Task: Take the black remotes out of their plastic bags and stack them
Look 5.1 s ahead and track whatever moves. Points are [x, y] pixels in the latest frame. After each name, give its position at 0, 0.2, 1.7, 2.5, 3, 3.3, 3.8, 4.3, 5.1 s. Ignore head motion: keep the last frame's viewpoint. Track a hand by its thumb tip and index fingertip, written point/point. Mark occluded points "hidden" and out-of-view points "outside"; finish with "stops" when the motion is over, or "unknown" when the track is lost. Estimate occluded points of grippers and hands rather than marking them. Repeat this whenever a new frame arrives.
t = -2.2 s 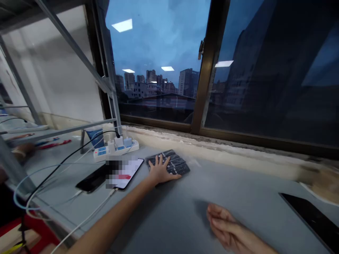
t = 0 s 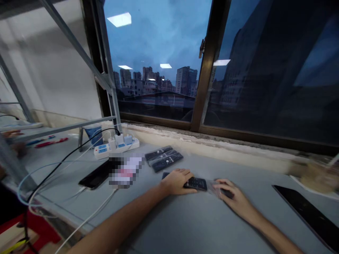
black remote control: [185, 181] [187, 182] [194, 180] [201, 174] [233, 173] [222, 178] [194, 192] [187, 195] [187, 195]
clear plastic bag: [193, 183] [194, 183] [200, 182] [202, 175] [188, 164] [185, 149] [200, 177] [205, 179] [232, 177]
left hand: [198, 194]/[194, 181] [201, 194]/[197, 179] [196, 189]/[197, 174] [194, 180]/[191, 168] [179, 157]/[174, 160] [172, 153]/[172, 156] [187, 169]/[183, 170] [191, 175]/[187, 174] [174, 166]/[178, 159]
right hand: [217, 191]/[211, 188] [216, 189]/[211, 187] [214, 189]/[209, 184] [227, 178]/[221, 174] [258, 172]/[252, 175] [242, 176]/[238, 179] [217, 185]/[211, 188] [218, 184]/[220, 171] [246, 178]/[243, 171]

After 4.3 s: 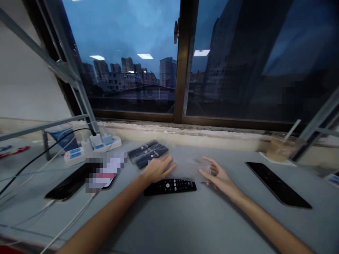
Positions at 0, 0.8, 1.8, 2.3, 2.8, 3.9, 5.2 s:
clear plastic bag: [188, 168] [215, 163] [204, 165] [203, 166] [208, 163] stops
black remote control: [152, 157] [153, 156] [156, 157] [155, 157] [162, 154] [178, 172] [210, 163]
clear plastic bag: [155, 155] [156, 154] [161, 155] [160, 156] [168, 152] [185, 173] [167, 147]
left hand: [175, 166]/[171, 167] [159, 160]/[163, 153] [160, 161]/[163, 156] [161, 160]/[158, 150] [167, 160]/[166, 146] [180, 179]/[183, 165] [158, 152]/[157, 151]
right hand: [199, 171]/[201, 159] [224, 161]/[221, 155] [205, 174]/[203, 169] [206, 172]/[205, 164] [209, 166]/[204, 162] [200, 171]/[198, 178] [230, 157]/[228, 157]

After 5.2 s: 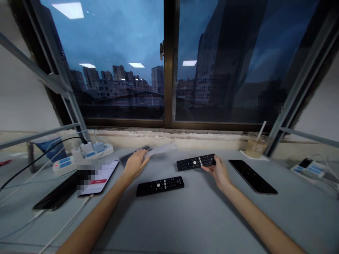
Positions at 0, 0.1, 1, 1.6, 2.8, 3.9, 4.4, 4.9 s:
black remote control: [197, 162] [189, 164] [168, 174] [167, 173] [167, 173] [160, 172] stops
clear plastic bag: [157, 150] [163, 153] [178, 165] [180, 162] [199, 165] [202, 163] stops
left hand: [149, 156]/[149, 155] [153, 158]/[152, 157] [165, 167]/[170, 163] [153, 163]/[163, 153] [184, 193]/[187, 176] [173, 185]/[172, 167] [170, 173]/[170, 165] [146, 157]/[148, 159]
right hand: [213, 156]/[211, 156] [205, 157]/[204, 159] [196, 167]/[187, 160] [196, 162]/[195, 162] [191, 171]/[187, 167] [185, 176]/[181, 173] [191, 173]/[192, 182] [193, 181]/[193, 186]

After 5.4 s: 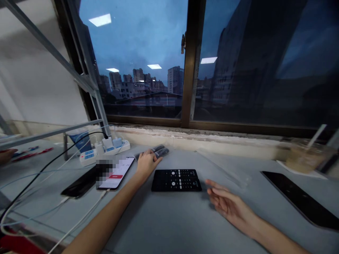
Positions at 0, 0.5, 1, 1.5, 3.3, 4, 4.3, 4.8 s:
left hand: [161, 158]/[156, 163] [161, 159]/[159, 161] [159, 160]/[159, 161] [161, 163]/[159, 162] [190, 201]/[191, 176] [165, 163]/[167, 159] [158, 163]/[158, 157] [156, 163]/[154, 156]

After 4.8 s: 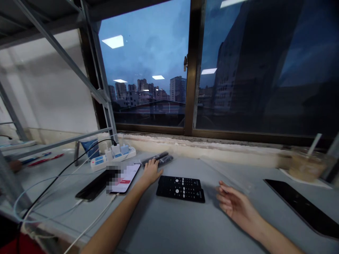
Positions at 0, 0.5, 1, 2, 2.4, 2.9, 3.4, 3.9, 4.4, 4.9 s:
black remote control: [159, 162] [161, 166] [166, 162] [188, 178] [187, 180] [191, 184] [194, 185] [193, 185] [193, 180] [211, 173]
clear plastic bag: [163, 160] [165, 164] [172, 161] [196, 179] [194, 181] [197, 186] [199, 187] [198, 188] [196, 182] [192, 171]
left hand: [162, 169]/[159, 163] [157, 171]/[162, 161] [161, 167]/[166, 159] [180, 182]/[187, 173] [184, 186]/[186, 175] [195, 198]/[192, 179] [193, 193]/[193, 178] [191, 193]/[192, 178] [183, 181]/[185, 170] [175, 168]/[175, 164]
right hand: [220, 188]/[219, 184] [220, 188]/[219, 184] [217, 190]/[213, 187] [222, 182]/[212, 189] [220, 187]/[212, 190] [212, 188]/[212, 195] [213, 187]/[210, 197] [211, 191]/[210, 201] [213, 187]/[214, 200] [232, 175]/[229, 177]

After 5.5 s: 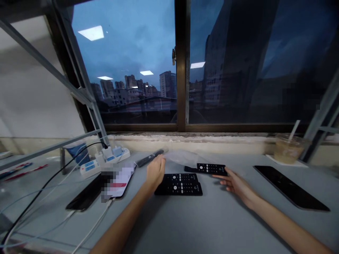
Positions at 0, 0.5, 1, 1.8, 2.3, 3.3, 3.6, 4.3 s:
black remote control: [207, 169] [204, 171] [181, 168] stops
clear plastic bag: [183, 158] [193, 168] [183, 158] [182, 161] [201, 175] [218, 160] [214, 160] [214, 160]
left hand: [163, 158]/[166, 162] [177, 165]/[178, 164] [166, 159]/[169, 158] [165, 161]/[167, 164] [183, 171]/[185, 165] [162, 163]/[162, 161] [161, 163]/[162, 162] [167, 167]/[167, 169]
right hand: [222, 169]/[218, 171] [214, 171]/[213, 171] [198, 165]/[196, 170] [200, 164]/[199, 175] [208, 172]/[203, 167] [237, 159]/[233, 156] [231, 162]/[230, 159] [220, 173]/[216, 170]

